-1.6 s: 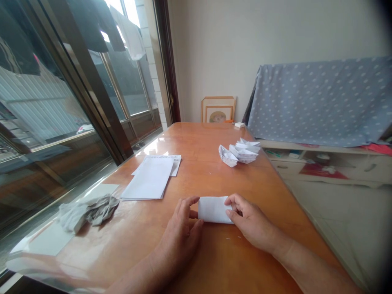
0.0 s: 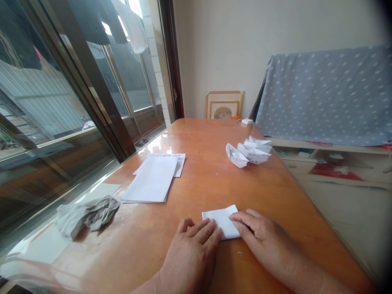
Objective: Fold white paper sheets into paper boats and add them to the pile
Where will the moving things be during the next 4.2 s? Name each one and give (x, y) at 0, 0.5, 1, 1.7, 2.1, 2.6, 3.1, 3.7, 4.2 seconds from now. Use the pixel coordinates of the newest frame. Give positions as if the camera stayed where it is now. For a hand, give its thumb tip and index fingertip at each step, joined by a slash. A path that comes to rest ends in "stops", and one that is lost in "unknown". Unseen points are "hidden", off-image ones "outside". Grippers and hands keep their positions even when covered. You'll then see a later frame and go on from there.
left hand: (214, 246)/(225, 236) (213, 248)/(224, 236) (213, 249)/(224, 239) (218, 251)/(228, 237) (218, 254)/(227, 239) (218, 258)/(229, 243) (219, 259)/(230, 241) (220, 260)/(229, 244) (220, 261)/(229, 245)
right hand: (237, 223)/(230, 223) (237, 223)/(230, 223) (237, 223)/(230, 222) (242, 225)/(232, 221) (242, 226)/(235, 223) (250, 237)/(242, 234) (260, 276)/(232, 239) (273, 262)/(260, 257) (254, 262)/(242, 257)

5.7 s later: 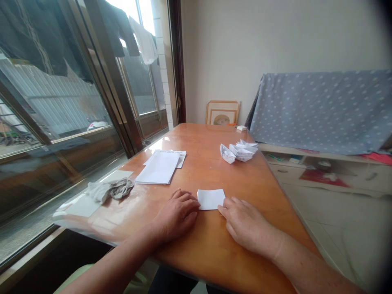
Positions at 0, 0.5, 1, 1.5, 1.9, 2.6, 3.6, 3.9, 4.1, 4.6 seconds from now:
left hand: (196, 213)/(202, 212) (197, 213)/(202, 214) (197, 216)/(204, 215) (195, 207)/(201, 205) (200, 207)/(203, 210) (199, 205)/(202, 201) (197, 209)/(200, 203) (196, 210)/(200, 203) (196, 209)/(200, 203) (200, 208)/(199, 203)
right hand: (230, 219)/(221, 214) (231, 219)/(220, 215) (231, 219)/(220, 213) (231, 219)/(219, 213) (231, 219)/(219, 213) (229, 217)/(218, 213) (220, 217)/(210, 212) (234, 217)/(220, 209) (240, 219)/(225, 209) (240, 217)/(227, 210)

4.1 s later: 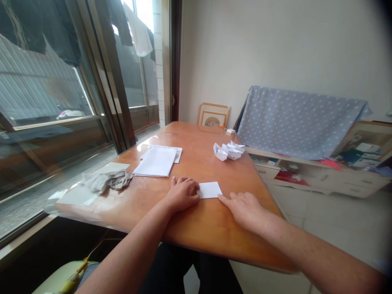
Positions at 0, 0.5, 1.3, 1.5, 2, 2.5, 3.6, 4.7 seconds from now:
left hand: (196, 197)/(199, 192) (200, 196)/(199, 192) (199, 196)/(200, 192) (199, 196)/(201, 191) (200, 196)/(205, 184) (197, 187)/(195, 175) (196, 188)/(200, 190) (179, 160)/(177, 160)
right hand: (234, 204)/(220, 197) (233, 202)/(222, 198) (212, 191)/(208, 179) (212, 190)/(209, 177) (214, 185)/(213, 172) (219, 182)/(215, 179) (214, 184)/(213, 174) (216, 187)/(214, 185)

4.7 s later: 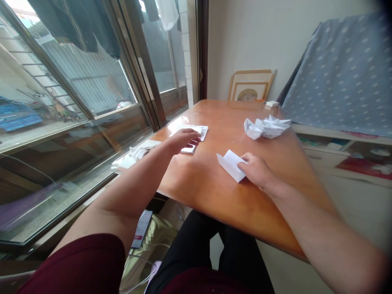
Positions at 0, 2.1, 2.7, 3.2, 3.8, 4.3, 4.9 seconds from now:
left hand: (200, 134)/(199, 136) (226, 166)/(235, 161) (231, 172)/(236, 163) (231, 171)/(238, 163) (231, 173)/(236, 165) (230, 173)/(238, 164) (226, 167)/(231, 162)

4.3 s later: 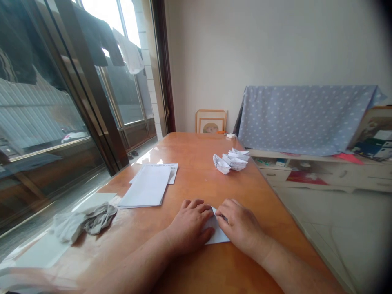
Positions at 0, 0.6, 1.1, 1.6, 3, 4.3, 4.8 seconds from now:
folded white paper sheet: (216, 229) (211, 228) (209, 229) stops
left hand: (211, 233)/(218, 218) (205, 223)/(210, 214) (205, 223)/(209, 209) (205, 223)/(210, 209) (198, 218)/(212, 209) (199, 216)/(212, 210) (210, 218)/(212, 213)
right hand: (222, 215)/(220, 218) (221, 219)/(218, 223) (218, 222)/(218, 229) (217, 222)/(216, 228) (218, 224)/(216, 231) (219, 225)/(217, 232) (229, 237)/(216, 235)

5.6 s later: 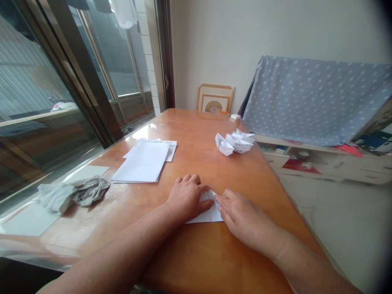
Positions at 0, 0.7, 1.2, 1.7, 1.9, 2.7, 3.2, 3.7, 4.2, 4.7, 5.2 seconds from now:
left hand: (211, 202)/(208, 193) (211, 202)/(209, 191) (211, 202)/(205, 189) (211, 201)/(206, 188) (212, 201)/(208, 190) (211, 202)/(207, 192) (211, 202)/(210, 190) (211, 202)/(211, 190) (204, 197)/(209, 183) (195, 188)/(194, 179) (193, 191)/(197, 181)
right hand: (222, 205)/(220, 209) (221, 204)/(216, 201) (217, 204)/(211, 195) (218, 202)/(209, 195) (218, 201)/(210, 198) (226, 205)/(219, 207) (238, 213)/(232, 218) (244, 213)/(239, 221) (218, 196)/(214, 196) (219, 202)/(216, 196) (215, 204)/(210, 203)

